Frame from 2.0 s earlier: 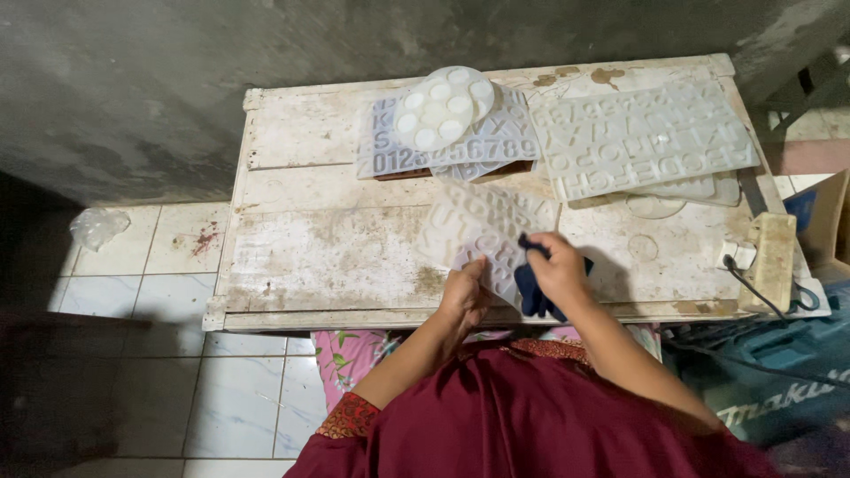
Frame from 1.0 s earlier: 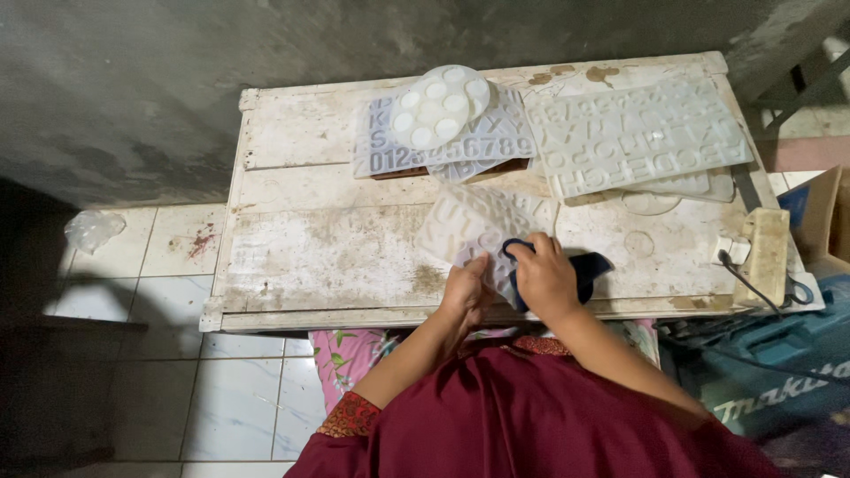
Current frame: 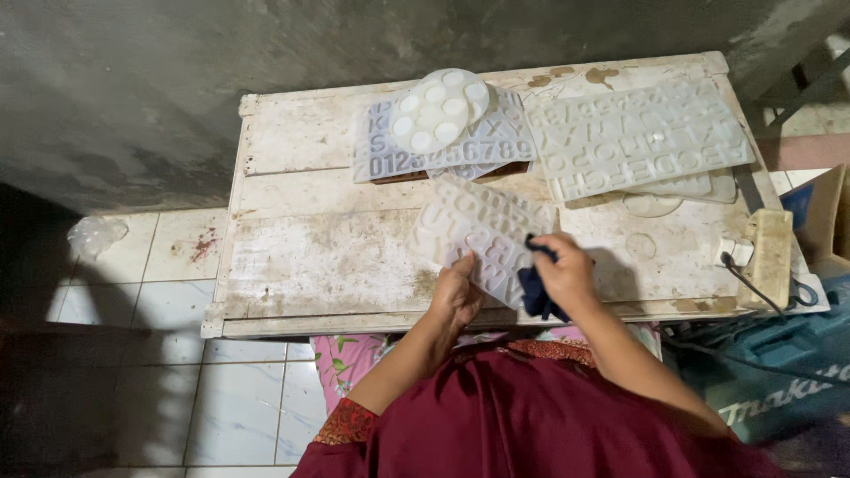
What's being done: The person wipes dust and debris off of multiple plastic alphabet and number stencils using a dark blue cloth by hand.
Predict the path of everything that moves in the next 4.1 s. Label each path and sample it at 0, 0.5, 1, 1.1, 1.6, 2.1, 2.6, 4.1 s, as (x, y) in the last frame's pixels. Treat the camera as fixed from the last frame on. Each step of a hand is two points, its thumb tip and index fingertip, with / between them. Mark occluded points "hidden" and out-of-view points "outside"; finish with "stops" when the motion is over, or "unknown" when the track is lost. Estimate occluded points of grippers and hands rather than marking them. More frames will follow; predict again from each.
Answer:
dark blue cloth: (537, 289) (548, 281) (556, 287) (543, 288) (525, 281) (538, 263) (526, 273) (539, 287)
left hand: (476, 248)/(476, 250) (476, 245)/(478, 250) (496, 251)/(488, 261) (499, 244)/(492, 253) (494, 250)/(492, 255) (525, 264)/(507, 252) (520, 253)/(502, 248) (522, 259)/(500, 252)
right hand: (531, 262)/(526, 249) (542, 256)/(553, 244) (559, 245)/(564, 235) (539, 253)/(529, 244) (516, 267)/(515, 250) (533, 248)/(539, 234) (530, 267)/(521, 256) (545, 243)/(544, 239)

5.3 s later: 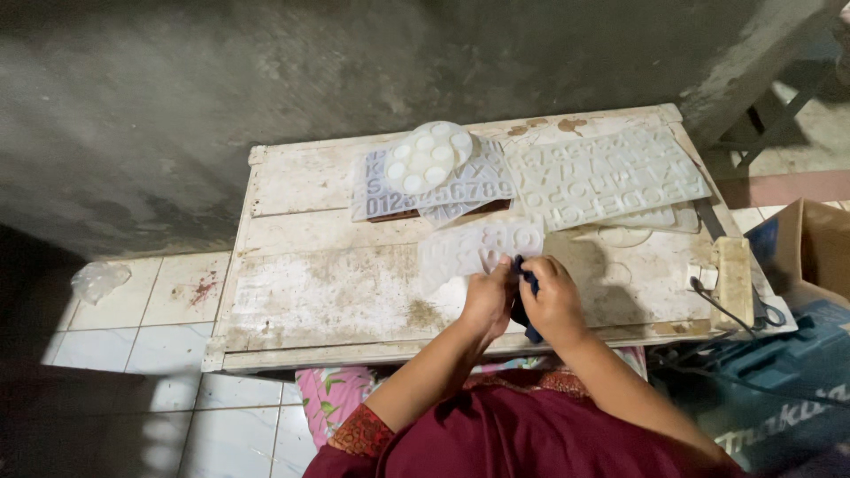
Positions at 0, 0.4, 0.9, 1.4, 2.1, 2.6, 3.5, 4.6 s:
dark blue cloth: (523, 297) (518, 296) (534, 303) (523, 316) (521, 300) (551, 313) (525, 306) (531, 316)
left hand: (506, 259)/(514, 272) (503, 260)/(514, 272) (497, 259)/(502, 262) (500, 268)/(504, 272) (505, 268)/(514, 281) (489, 264)/(499, 278) (494, 262)/(521, 269) (502, 265)/(499, 287)
right hand: (522, 276)/(522, 267) (519, 272)/(515, 259) (531, 285)/(520, 276) (524, 285)/(523, 282) (518, 299)/(522, 285) (538, 294)/(538, 286) (523, 292)/(525, 282) (525, 284)/(525, 280)

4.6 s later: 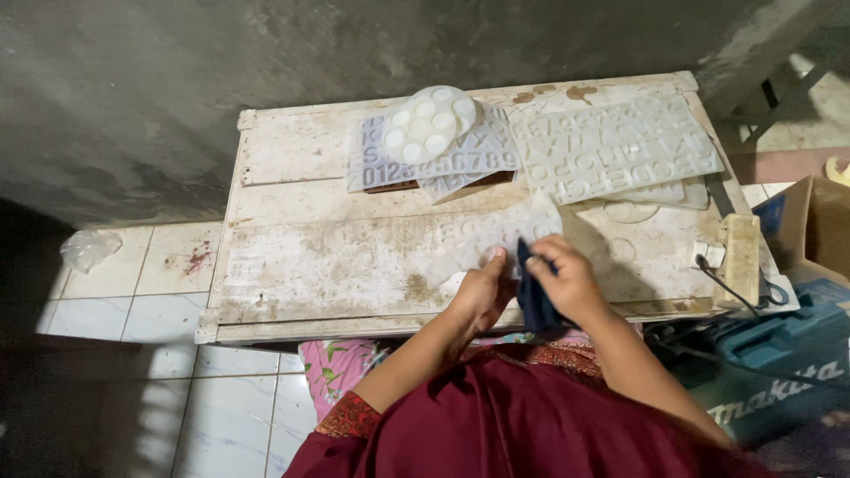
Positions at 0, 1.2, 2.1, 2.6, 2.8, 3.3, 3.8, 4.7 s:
dark blue cloth: (534, 295) (531, 296) (537, 276) (519, 285) (521, 289) (559, 285) (555, 271) (543, 245)
left hand: (506, 242)/(501, 264) (499, 258)/(510, 270) (487, 237)/(492, 248) (487, 249)/(494, 265) (499, 243)/(504, 266) (498, 259)/(495, 252) (502, 260)/(497, 253) (493, 266)/(489, 261)
right hand: (529, 262)/(530, 258) (531, 282)/(525, 281) (552, 259)/(548, 249) (516, 280)/(521, 265) (519, 281)/(524, 271) (568, 269)/(564, 263) (560, 247)/(569, 240) (559, 229)/(562, 209)

